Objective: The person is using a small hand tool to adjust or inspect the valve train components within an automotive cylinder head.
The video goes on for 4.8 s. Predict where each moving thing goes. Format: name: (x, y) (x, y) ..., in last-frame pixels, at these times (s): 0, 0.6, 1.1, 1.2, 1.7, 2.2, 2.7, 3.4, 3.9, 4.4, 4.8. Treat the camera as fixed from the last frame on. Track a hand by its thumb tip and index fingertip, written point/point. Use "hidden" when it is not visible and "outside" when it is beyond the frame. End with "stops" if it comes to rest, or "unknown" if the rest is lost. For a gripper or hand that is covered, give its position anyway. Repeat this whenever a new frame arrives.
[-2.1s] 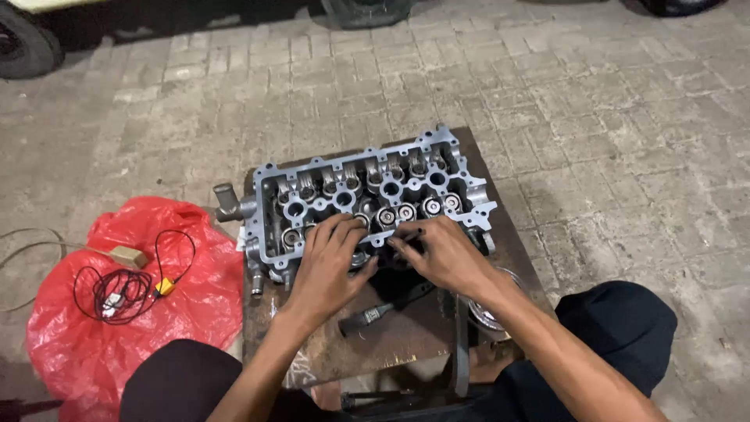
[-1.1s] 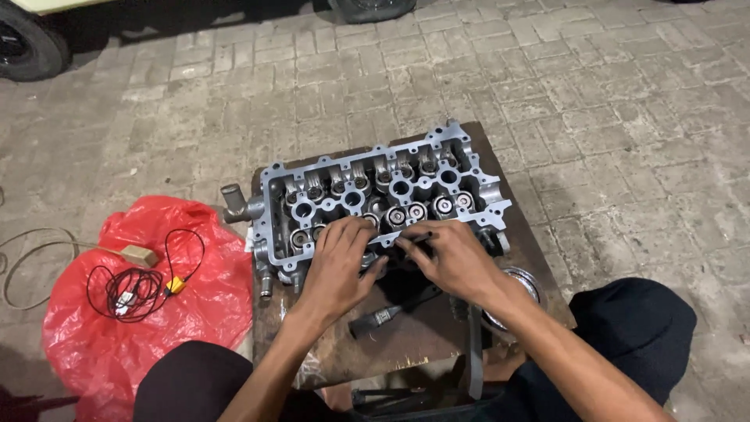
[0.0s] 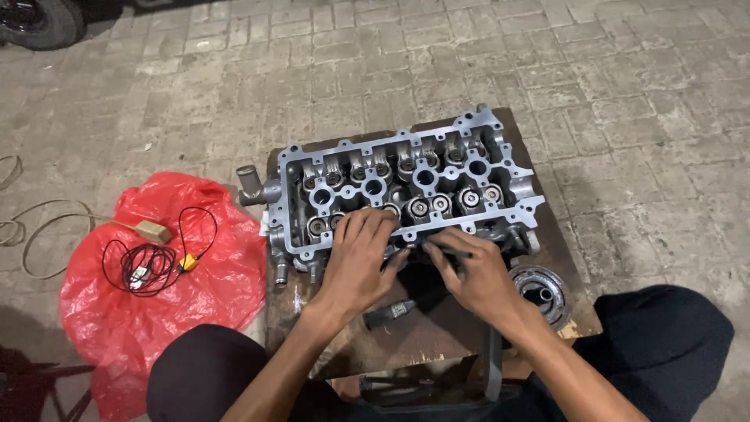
thin silver-grey hand tool: (448, 247) (452, 238) (452, 234) (450, 241) (552, 303) (544, 321) (593, 302) (531, 237) (598, 317) (536, 266) (536, 298)
right hand: (430, 245)/(424, 247) (432, 239)/(429, 238) (436, 232)/(431, 235) (434, 241)/(431, 241) (556, 295)/(536, 274) (555, 320)/(538, 310) (592, 292)/(575, 280) (520, 241)/(513, 262) (587, 299)/(576, 288) (519, 247)/(515, 243) (532, 285)/(509, 284)

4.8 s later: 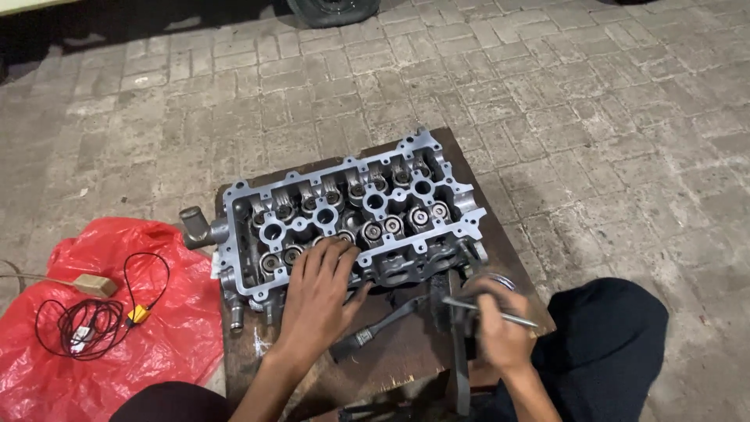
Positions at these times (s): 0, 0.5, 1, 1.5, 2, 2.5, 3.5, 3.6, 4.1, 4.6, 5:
thin silver-grey hand tool: (487, 311) (480, 274) (475, 272) (466, 259) (475, 252) (468, 257) (464, 266) (468, 259) (465, 254) (461, 253) (452, 260)
left hand: (368, 284)/(351, 249) (367, 285)/(351, 248) (362, 291)/(349, 254) (367, 295)/(352, 249) (370, 294)/(352, 249) (365, 295)/(352, 252) (362, 302)/(355, 250) stops
right hand: (483, 298)/(462, 299) (464, 253)/(456, 258) (458, 252)/(448, 264) (452, 249)/(443, 247) (460, 243)/(460, 222) (455, 246)/(446, 235) (447, 250)/(441, 245) (454, 251)/(445, 247) (450, 242)/(444, 229) (444, 240)/(439, 227) (437, 252)/(437, 252)

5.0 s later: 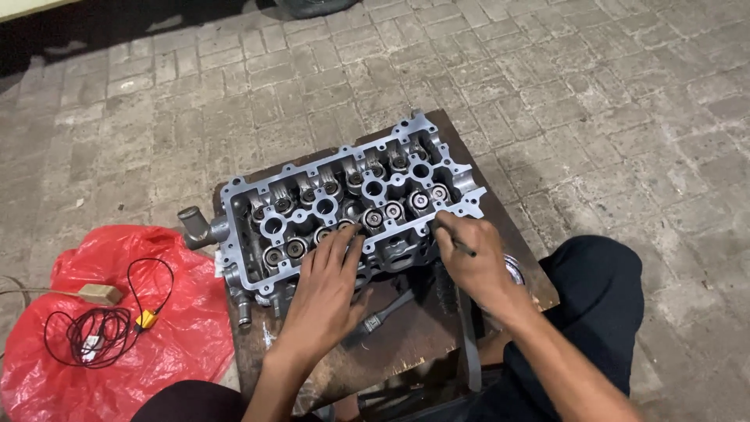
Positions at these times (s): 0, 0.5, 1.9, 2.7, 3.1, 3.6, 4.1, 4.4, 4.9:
thin silver-grey hand tool: (457, 241) (449, 261) (471, 235) (543, 270) (605, 288) (597, 296) (496, 251) (486, 255) (438, 274)
left hand: (369, 290)/(356, 237) (367, 290)/(356, 235) (365, 292)/(357, 238) (367, 294)/(360, 240) (367, 279)/(355, 242) (361, 267)/(360, 235) (373, 271)/(363, 235) (373, 274)/(364, 238) (380, 274)/(364, 237)
right hand: (442, 235)/(442, 235) (437, 241)/(432, 246) (455, 230)/(443, 223) (526, 250)/(532, 228) (604, 272)/(587, 270) (614, 281)/(595, 277) (473, 245)/(473, 234) (461, 243)/(467, 231) (441, 292)/(442, 264)

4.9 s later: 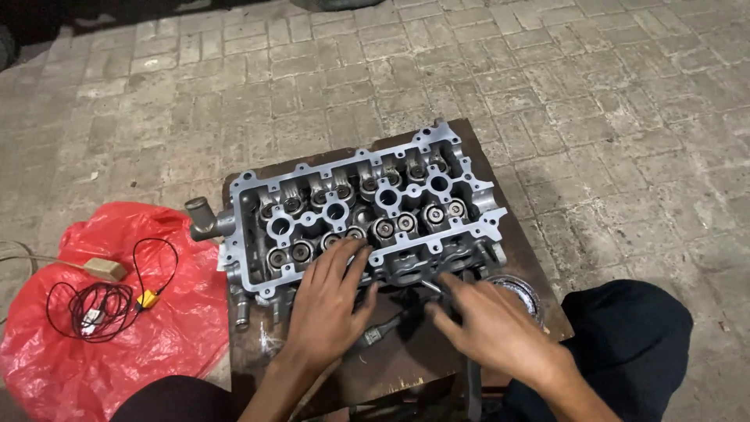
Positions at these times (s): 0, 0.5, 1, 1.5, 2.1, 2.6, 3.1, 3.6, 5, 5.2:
thin silver-grey hand tool: (436, 291) (413, 264) (433, 263) (439, 265) (437, 258) (428, 270) (426, 267) (431, 276) (430, 254) (426, 261)
right hand: (437, 311)/(441, 281) (429, 269)/(436, 267) (447, 273)/(437, 251) (457, 284)/(435, 238) (439, 268)/(442, 257) (422, 279)/(426, 266) (419, 270)/(428, 252) (415, 280)/(418, 263) (410, 257)/(426, 228) (422, 248)/(420, 239)

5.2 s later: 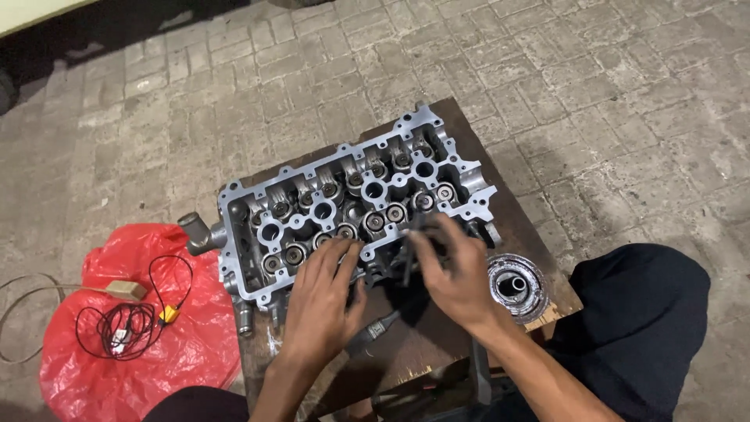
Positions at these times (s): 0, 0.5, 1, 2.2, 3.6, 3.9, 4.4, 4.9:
thin silver-grey hand tool: (412, 251) (412, 266) (419, 267) (413, 278) (406, 259) (414, 264) (503, 262) (535, 201)
right hand: (408, 239)/(405, 230) (395, 267)/(391, 254) (405, 274)/(400, 262) (398, 280)/(397, 266) (385, 254)/(397, 265) (412, 270)/(408, 260) (505, 243)/(491, 243) (554, 229)/(541, 203)

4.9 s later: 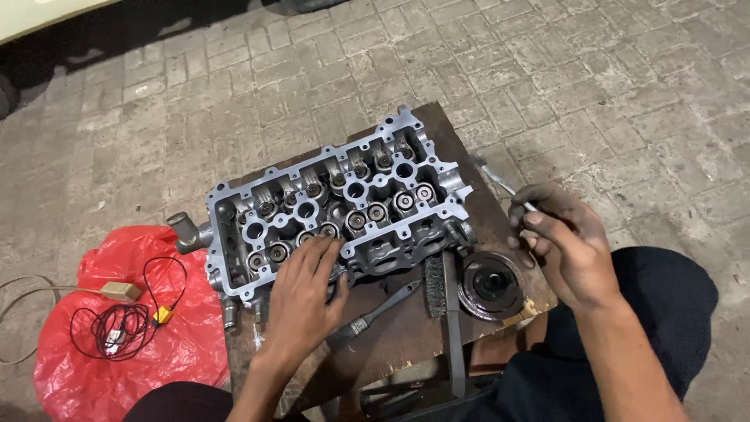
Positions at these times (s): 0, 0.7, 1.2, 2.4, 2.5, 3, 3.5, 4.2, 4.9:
thin silver-grey hand tool: (516, 195) (459, 246) (513, 253) (457, 276) (464, 273) (438, 289) (474, 263) (496, 268) (467, 184)
left hand: (347, 275)/(336, 238) (347, 272)/(337, 234) (349, 271)/(337, 233) (349, 272)/(340, 234) (345, 272)/(340, 236) (333, 266)/(344, 239) (330, 271)/(344, 244) (188, 249)/(199, 226) (241, 242)/(211, 212)
right hand: (534, 221)/(521, 196) (447, 236)/(434, 237) (494, 237)/(483, 247) (453, 266)/(445, 277) (460, 264)/(446, 269) (422, 272)/(419, 275) (462, 253)/(449, 262) (483, 248)/(465, 252) (458, 183)/(454, 168)

